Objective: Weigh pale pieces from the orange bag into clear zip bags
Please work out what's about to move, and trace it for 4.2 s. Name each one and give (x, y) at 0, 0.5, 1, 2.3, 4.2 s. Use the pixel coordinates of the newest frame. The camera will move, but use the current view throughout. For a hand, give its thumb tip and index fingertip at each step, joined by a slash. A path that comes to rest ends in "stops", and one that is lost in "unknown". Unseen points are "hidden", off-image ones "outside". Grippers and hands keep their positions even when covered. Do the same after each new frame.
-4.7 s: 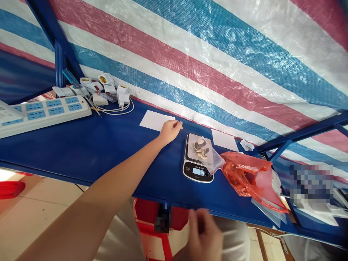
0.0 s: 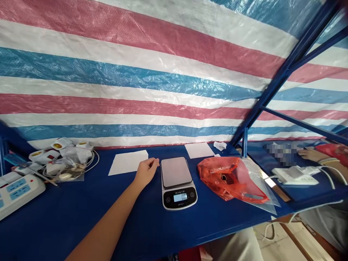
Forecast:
clear zip bag: hidden (252, 172) (263, 174) (144, 158) (158, 158)
left hand: (158, 161)/(157, 170) (158, 161)/(157, 170) (159, 162)/(158, 171) (149, 160)/(144, 169) (155, 171)/(149, 174)

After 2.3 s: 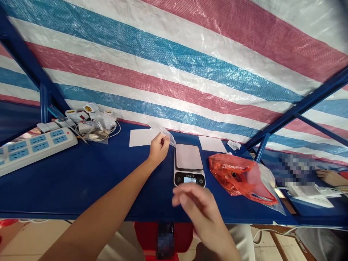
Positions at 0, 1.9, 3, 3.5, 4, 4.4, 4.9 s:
clear zip bag: (165, 135) (178, 137) (178, 139) (178, 139) (178, 138) (181, 139) (181, 143)
handful of pale slices: hidden hidden hidden hidden (260, 182) (186, 170) (190, 159)
left hand: (169, 137)/(163, 144) (172, 149)/(168, 150) (173, 150)/(169, 152) (173, 150)/(169, 151) (172, 149)/(168, 150) (177, 154)/(172, 154) (179, 151)/(175, 148)
right hand: (180, 193)/(172, 194) (266, 194)/(261, 192) unknown

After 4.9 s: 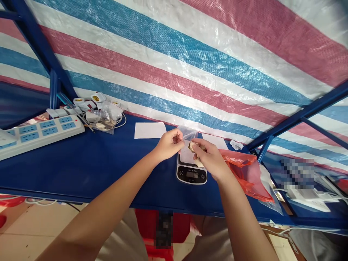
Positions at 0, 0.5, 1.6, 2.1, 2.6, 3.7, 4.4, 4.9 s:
clear zip bag: (187, 137) (175, 136) (177, 149) (180, 147) (179, 148) (177, 150) (192, 143) (196, 156)
handful of pale slices: (195, 154) (176, 143) (173, 147) (176, 148) hidden hidden hidden (190, 150)
left hand: (184, 145)/(180, 142) (177, 143)/(169, 141) (197, 172)/(183, 119) (199, 161)/(196, 121) (196, 157)/(195, 125) (192, 157)/(188, 128) (206, 159)/(222, 146) (167, 128)/(167, 125)
right hand: (191, 144)/(190, 142) (180, 136)/(177, 144) (190, 144)/(189, 152) (190, 143)/(189, 150) (188, 137)/(187, 144) (185, 118)/(176, 121) (235, 108)/(222, 110) unknown

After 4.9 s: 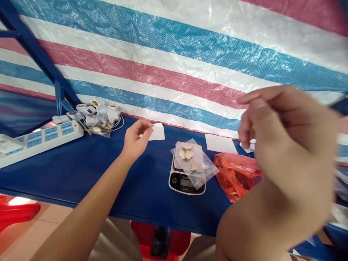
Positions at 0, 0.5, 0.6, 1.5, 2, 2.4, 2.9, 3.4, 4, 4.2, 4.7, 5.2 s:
clear zip bag: (194, 162) (194, 162) (194, 162) (194, 162) (206, 162) (202, 161) (189, 164) stops
handful of pale slices: (188, 154) (188, 154) (188, 154) (188, 154) (200, 154) (199, 152) (186, 155) stops
single pale slice: hidden hidden hidden hidden hidden hidden hidden (255, 209) (247, 190) (224, 212) (215, 207) hidden
left hand: (154, 132)/(155, 128) (154, 140)/(156, 139) stops

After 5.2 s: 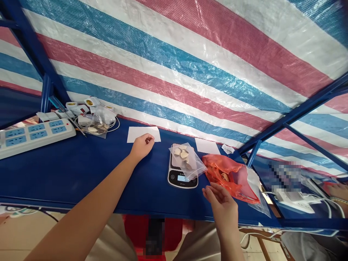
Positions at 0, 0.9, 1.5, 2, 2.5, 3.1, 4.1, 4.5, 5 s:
right hand: (207, 184)/(209, 182) (211, 185)/(208, 192) (210, 185)/(208, 192) (210, 185)/(208, 192) (201, 167)/(196, 164) (210, 155)/(202, 151) (211, 164)/(205, 158) (219, 201)/(213, 197) (215, 189)/(210, 192)

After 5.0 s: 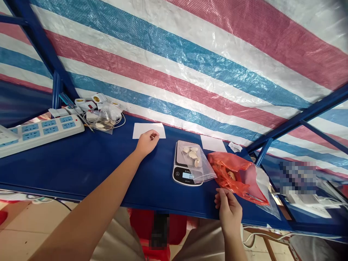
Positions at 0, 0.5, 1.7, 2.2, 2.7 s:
clear zip bag: (197, 162) (197, 162) (96, 133) (105, 123) (105, 123)
handful of pale slices: (192, 154) (192, 154) (100, 145) (108, 131) (108, 131)
right hand: (221, 188)/(216, 191) (221, 189)/(216, 191) (111, 107)/(113, 113) (135, 93)/(133, 87) (272, 189)/(270, 186)

